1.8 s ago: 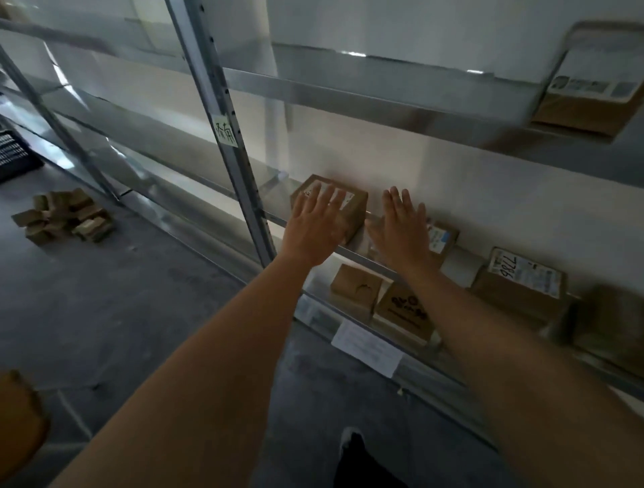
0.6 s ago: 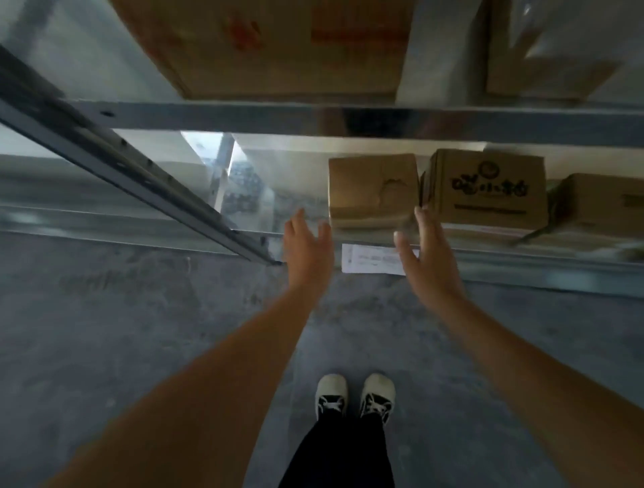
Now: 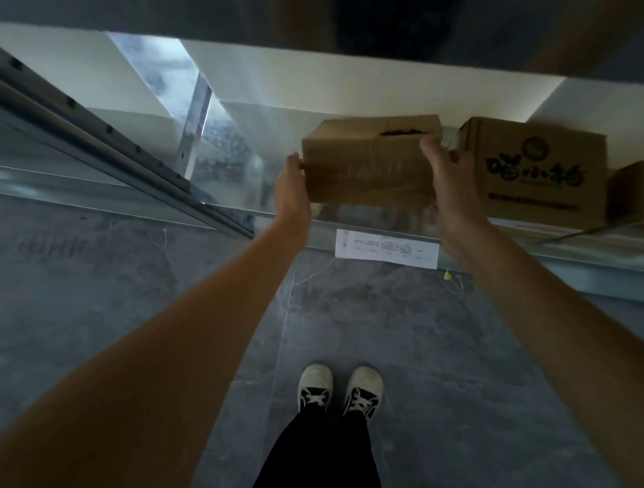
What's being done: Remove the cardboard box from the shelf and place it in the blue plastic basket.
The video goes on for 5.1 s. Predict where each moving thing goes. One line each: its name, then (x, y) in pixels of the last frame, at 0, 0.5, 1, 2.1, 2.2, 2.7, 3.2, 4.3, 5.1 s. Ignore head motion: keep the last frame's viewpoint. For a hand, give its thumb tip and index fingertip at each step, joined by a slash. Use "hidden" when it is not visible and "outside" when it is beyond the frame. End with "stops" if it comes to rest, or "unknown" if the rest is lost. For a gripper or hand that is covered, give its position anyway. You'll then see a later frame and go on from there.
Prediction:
small cardboard box marked 7786: (370, 161) (364, 179) (335, 160) (327, 160) stops
wide printed cardboard box with handwritten note: (533, 173) (533, 173) (533, 173) (538, 194) (529, 226) (510, 249) (486, 259) outside hidden
left hand: (297, 161)/(316, 168) (292, 171)/(314, 167) (284, 173)/(275, 153) (437, 173)/(471, 176) (444, 179)/(477, 176) (496, 209)/(481, 171) (454, 219)/(405, 194) unknown
right hand: (418, 134)/(439, 147) (426, 159)/(407, 174) (369, 200)/(380, 159) outside/(618, 212) outside/(614, 216) (616, 249)/(549, 269) (507, 302)/(508, 290) unknown

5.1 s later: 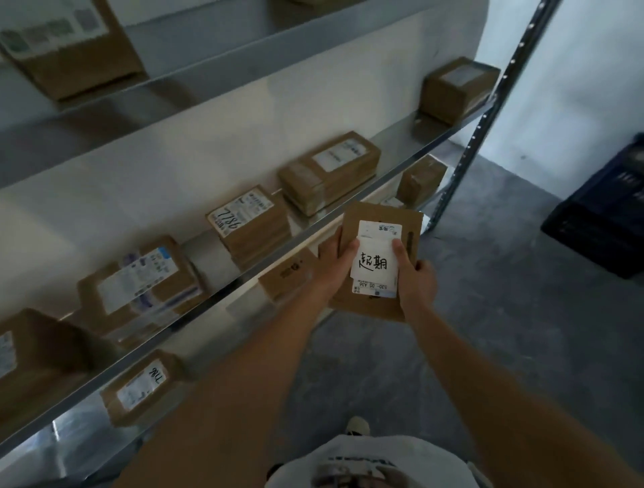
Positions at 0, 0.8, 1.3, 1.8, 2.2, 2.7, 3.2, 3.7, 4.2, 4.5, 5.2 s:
wide printed cardboard box with handwritten note: (376, 261) (498, 144) (589, 133) outside outside outside outside outside outside outside outside
left hand: (365, 238)/(357, 230) (475, 141)/(468, 140) (559, 133)/(552, 138) outside/(634, 112) outside outside outside outside outside outside outside
right hand: (398, 239)/(400, 261) (508, 161)/(492, 182) (598, 149)/(580, 165) outside outside outside outside outside outside outside outside

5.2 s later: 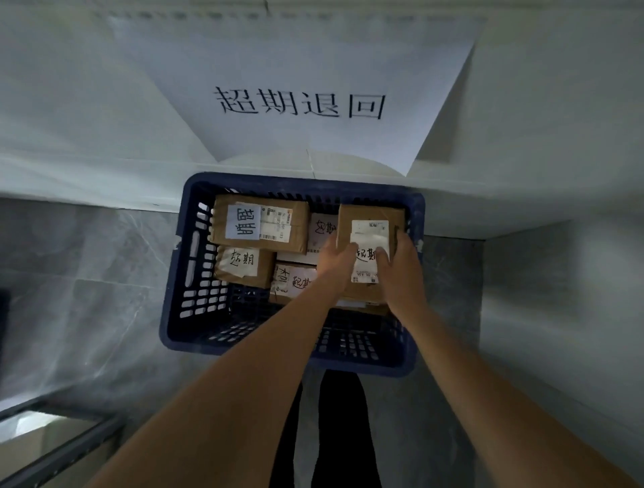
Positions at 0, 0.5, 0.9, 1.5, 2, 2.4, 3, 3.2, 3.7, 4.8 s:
wide printed cardboard box with handwritten note: (369, 252) (325, 363) hidden hidden hidden hidden hidden hidden hidden hidden
left hand: (353, 245)/(338, 230) outside unknown
right hand: (378, 246)/(387, 234) outside unknown

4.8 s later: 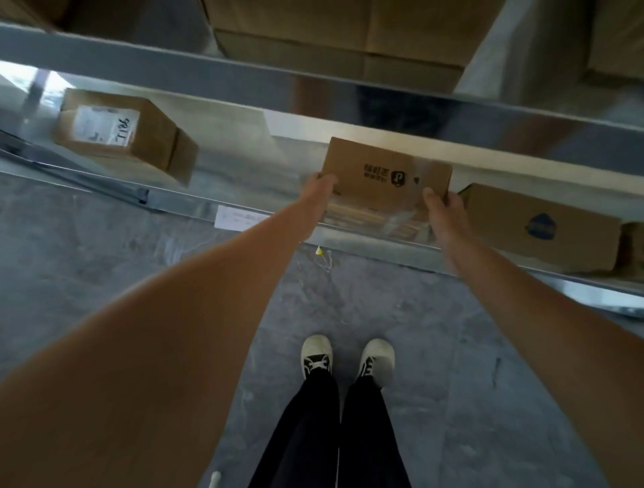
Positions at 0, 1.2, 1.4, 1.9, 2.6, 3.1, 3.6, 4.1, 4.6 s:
taped cardboard box with black logo and numbered label: (384, 181) (363, 197) (345, 186) (305, 164) stops
long cardboard box with blue logo and handwritten note: (540, 227) (540, 227) (540, 227) (540, 227) (535, 229) (513, 229) (501, 236) (616, 305) outside
left hand: (333, 182)/(334, 184) (303, 202)/(311, 183) (286, 197)/(285, 177) (248, 205)/(247, 214) (468, 214)/(470, 216) (436, 191)/(452, 199) (458, 193)/(429, 204) (594, 333)/(543, 321) unknown
right hand: (428, 190)/(433, 193) (411, 224)/(409, 203) (386, 223)/(395, 197) (397, 197)/(413, 170) (593, 248)/(606, 253) (629, 232)/(590, 239) (580, 244)/(578, 241) outside unknown

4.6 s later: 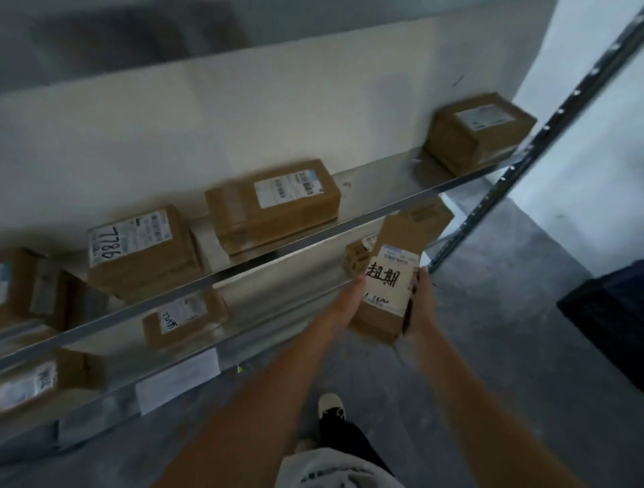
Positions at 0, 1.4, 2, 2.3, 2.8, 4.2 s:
long cardboard box with blue logo and handwritten note: (388, 279) outside outside outside outside outside
left hand: (363, 276)/(380, 284) outside outside outside outside outside
right hand: (419, 269)/(395, 272) outside outside outside outside outside

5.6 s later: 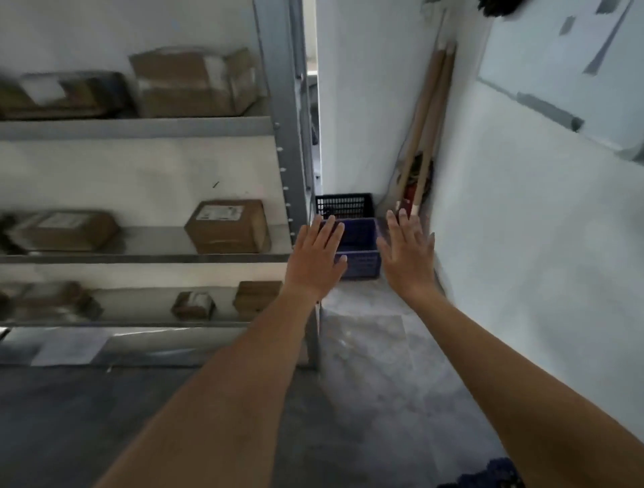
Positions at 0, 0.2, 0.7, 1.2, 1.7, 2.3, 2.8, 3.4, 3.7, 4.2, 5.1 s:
tiny printed cardboard box with white label: (193, 305) (193, 305) (193, 305) (193, 305) (193, 305) (189, 301) (177, 305) (183, 302) (182, 304) (178, 298) (180, 296)
left hand: (345, 253)/(339, 220) (265, 259)/(256, 225) (146, 275)/(131, 252) (139, 300)/(129, 286) (151, 325)/(144, 317) (172, 307)/(177, 304) (159, 311)/(166, 312) (162, 310)/(167, 305) (165, 309)/(171, 303) (170, 299)/(169, 291) (214, 282)/(225, 283)
right hand: (381, 238)/(392, 213) (298, 237)/(308, 211) (175, 269)/(178, 249) (178, 298)/(183, 286) (194, 314)/(209, 311) (194, 299)/(199, 298) (181, 294)/(200, 297) (191, 314)/(199, 302) (193, 312)/(199, 305) (210, 297)/(216, 289) (271, 288)/(270, 295)

